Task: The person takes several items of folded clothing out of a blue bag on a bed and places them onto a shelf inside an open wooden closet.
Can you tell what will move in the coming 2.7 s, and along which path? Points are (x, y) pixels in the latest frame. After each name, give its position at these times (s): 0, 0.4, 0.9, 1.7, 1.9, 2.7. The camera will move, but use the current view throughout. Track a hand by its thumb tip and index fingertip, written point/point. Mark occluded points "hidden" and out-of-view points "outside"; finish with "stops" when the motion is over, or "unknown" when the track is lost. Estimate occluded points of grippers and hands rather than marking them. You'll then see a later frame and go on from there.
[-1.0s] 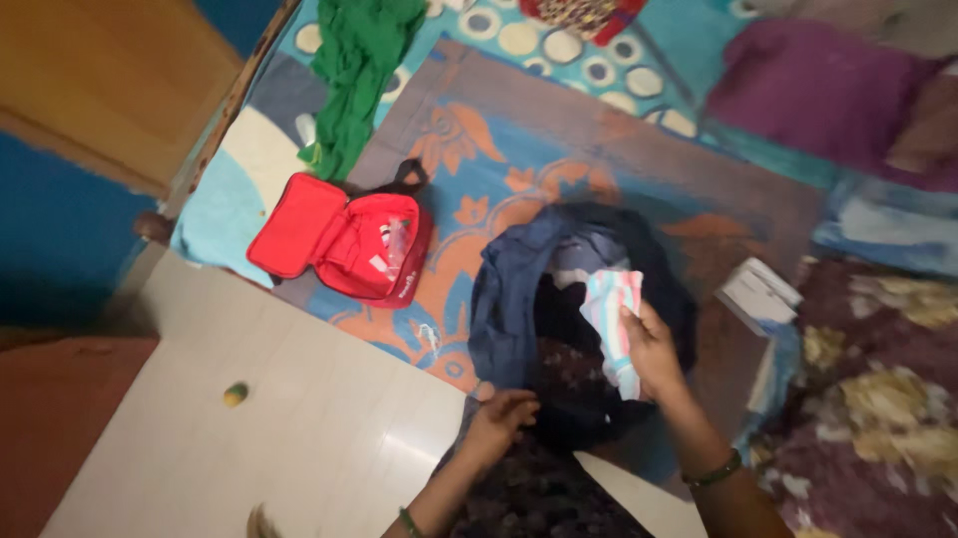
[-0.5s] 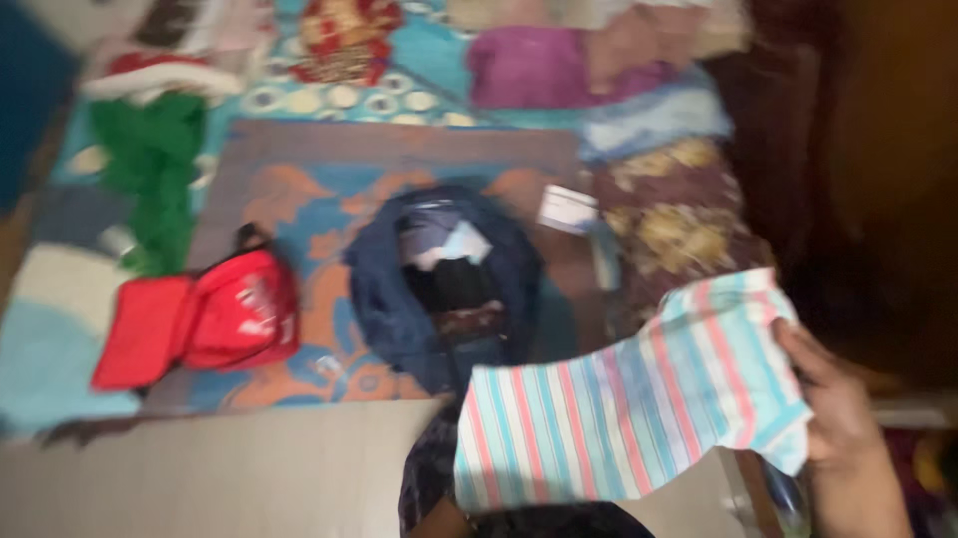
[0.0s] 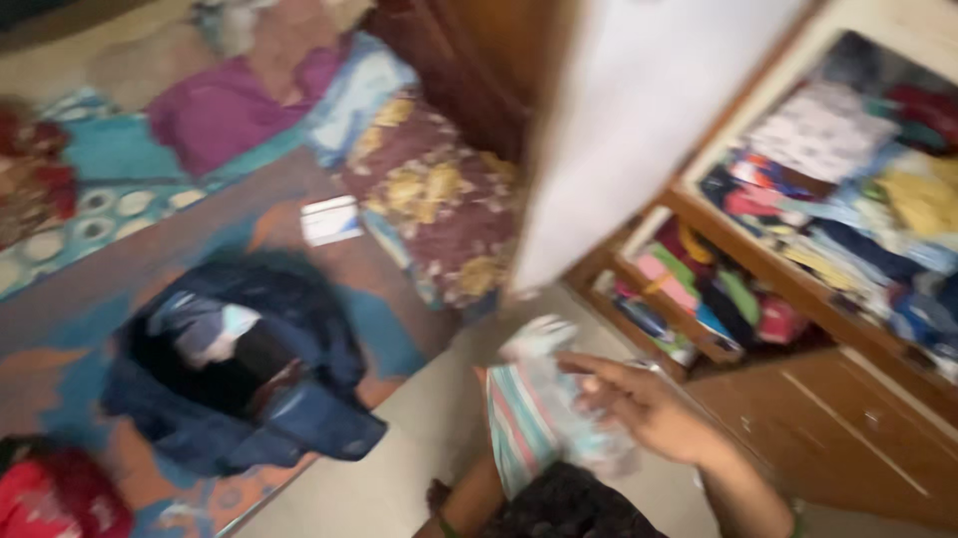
pastel striped garment: (536, 411) (896, 346) outside outside outside hidden
left hand: (520, 385)/(557, 378) (953, 329)/outside outside outside outside (558, 369)/(558, 361)
right hand: (609, 387)/(591, 368) (844, 341)/(827, 303) outside outside outside (607, 328)/(596, 330)

